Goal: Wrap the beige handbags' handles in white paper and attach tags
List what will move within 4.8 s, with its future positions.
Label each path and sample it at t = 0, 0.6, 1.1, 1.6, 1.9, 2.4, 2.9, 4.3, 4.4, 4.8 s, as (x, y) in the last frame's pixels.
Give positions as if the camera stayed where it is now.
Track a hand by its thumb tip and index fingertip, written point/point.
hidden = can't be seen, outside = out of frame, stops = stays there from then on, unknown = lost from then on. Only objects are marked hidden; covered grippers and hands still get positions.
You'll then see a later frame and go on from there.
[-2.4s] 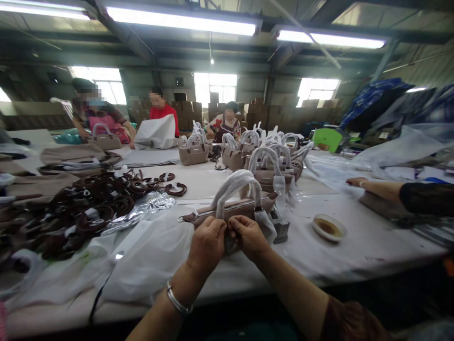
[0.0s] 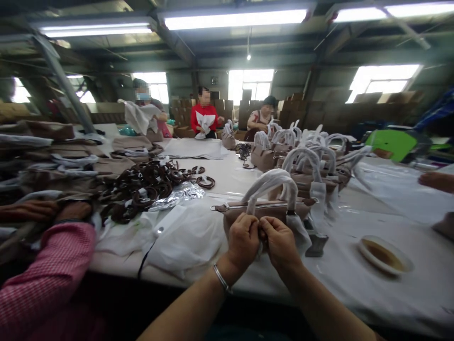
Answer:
paper hang tag: (262, 244) (250, 245) stops
white serrated tie strip: hidden hidden hidden hidden hidden (202, 221) (200, 283) (146, 240) (129, 237) (116, 243)
white serrated tie strip: hidden hidden hidden hidden hidden (202, 221) (201, 288) (209, 252) (205, 239) hidden
left hand: (254, 222)/(260, 228) (226, 213)/(229, 210) (195, 237)/(201, 235) (200, 228)/(197, 224) (197, 220)/(198, 223) (202, 227)/(206, 223) (193, 238)/(190, 244) (159, 236)/(156, 243) (143, 236)/(138, 244) (128, 238)/(123, 247)
right hand: (260, 218)/(260, 223) (265, 231)/(265, 223) (260, 278)/(250, 273) (260, 281)/(250, 275) (257, 285)/(251, 278) (242, 270)/(237, 260) (198, 252)/(200, 260) (205, 231)/(206, 237) (201, 227)/(202, 230) unknown

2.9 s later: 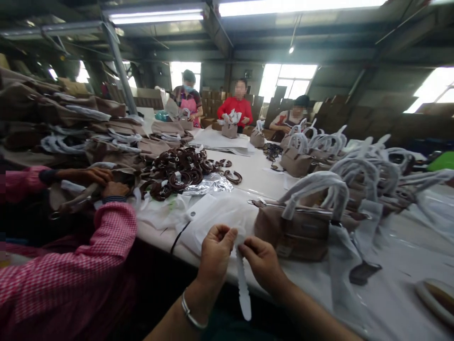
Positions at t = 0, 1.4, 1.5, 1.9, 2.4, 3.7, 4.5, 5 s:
white serrated tie strip: (242, 275) (194, 220) (181, 214) (171, 216) (201, 218) (344, 183) (351, 180) (343, 173)
white serrated tie strip: (243, 279) (243, 246) (238, 231) hidden hidden hidden hidden hidden
left hand: (237, 229)/(231, 234) (206, 219)/(202, 224) (193, 216)/(187, 222) (181, 215)/(175, 222) (211, 224)/(208, 229) (354, 172)/(334, 186) (350, 176)/(340, 186) (343, 178)/(342, 184)
right hand: (239, 244)/(239, 252) (240, 224)/(241, 230) (235, 219)/(235, 222) unknown

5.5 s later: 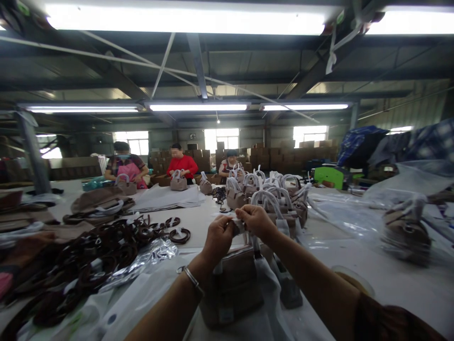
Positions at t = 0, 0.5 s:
right hand: (235, 213)/(238, 220) (235, 199)/(235, 203)

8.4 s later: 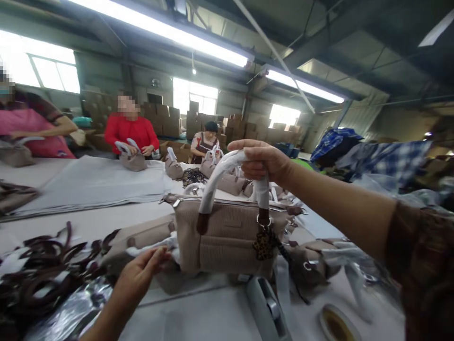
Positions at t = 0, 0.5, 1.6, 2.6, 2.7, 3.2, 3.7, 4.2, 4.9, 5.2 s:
beige handbag with dark charm: (227, 237) outside outside outside stops
left hand: (165, 253)/(170, 251) outside/(172, 300) outside outside outside outside unknown
right hand: (244, 153)/(231, 150) (322, 273)/(282, 247) outside unknown

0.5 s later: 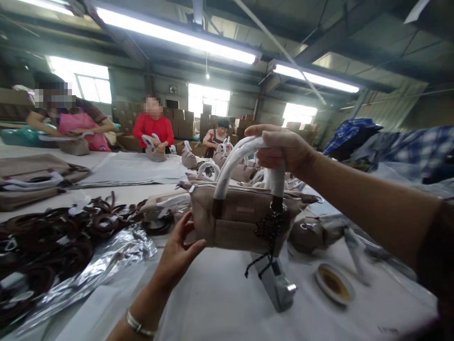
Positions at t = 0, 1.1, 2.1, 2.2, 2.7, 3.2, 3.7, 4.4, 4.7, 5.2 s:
beige handbag with dark charm: (241, 220) outside outside stops
left hand: (203, 239)/(190, 214) outside outside outside outside outside outside outside outside outside
right hand: (263, 136)/(249, 135) (249, 260)/(242, 243) outside outside outside outside outside outside outside outside

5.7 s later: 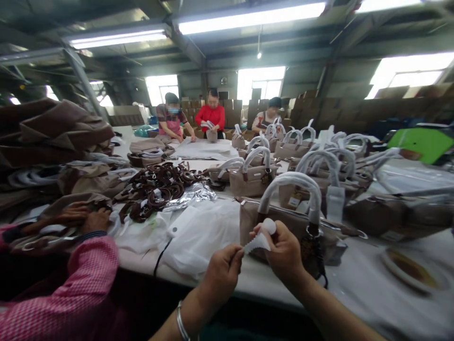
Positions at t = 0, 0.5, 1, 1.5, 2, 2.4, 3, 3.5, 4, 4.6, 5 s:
white serrated tie strip: (259, 240) (264, 231) (312, 229) (281, 224) (291, 213) (297, 192) (303, 190) (301, 179) (299, 172) (296, 171) (297, 160)
white serrated tie strip: (254, 244) (262, 235) (255, 226) (264, 215) (288, 179) (286, 170) (286, 169) (285, 170) (285, 177) (286, 179) (281, 173)
left hand: (244, 254)/(248, 258) (264, 252)/(266, 241) (273, 213)/(269, 214) (275, 214)/(278, 215) (295, 183)/(297, 175) (301, 174)/(287, 183) (301, 174)/(296, 178) (296, 171)/(295, 176) (294, 177)/(300, 174) (291, 178)/(297, 176) (292, 176)/(301, 166)
right hand: (258, 228)/(259, 231) (262, 227)/(262, 238) (314, 207)/(297, 206) (285, 226)/(278, 221) (293, 193)/(293, 190) (293, 189)/(292, 190) (307, 205)/(298, 180) (300, 172)/(296, 168) (298, 168)/(301, 168) (295, 165)/(293, 168) (297, 146)/(294, 150)

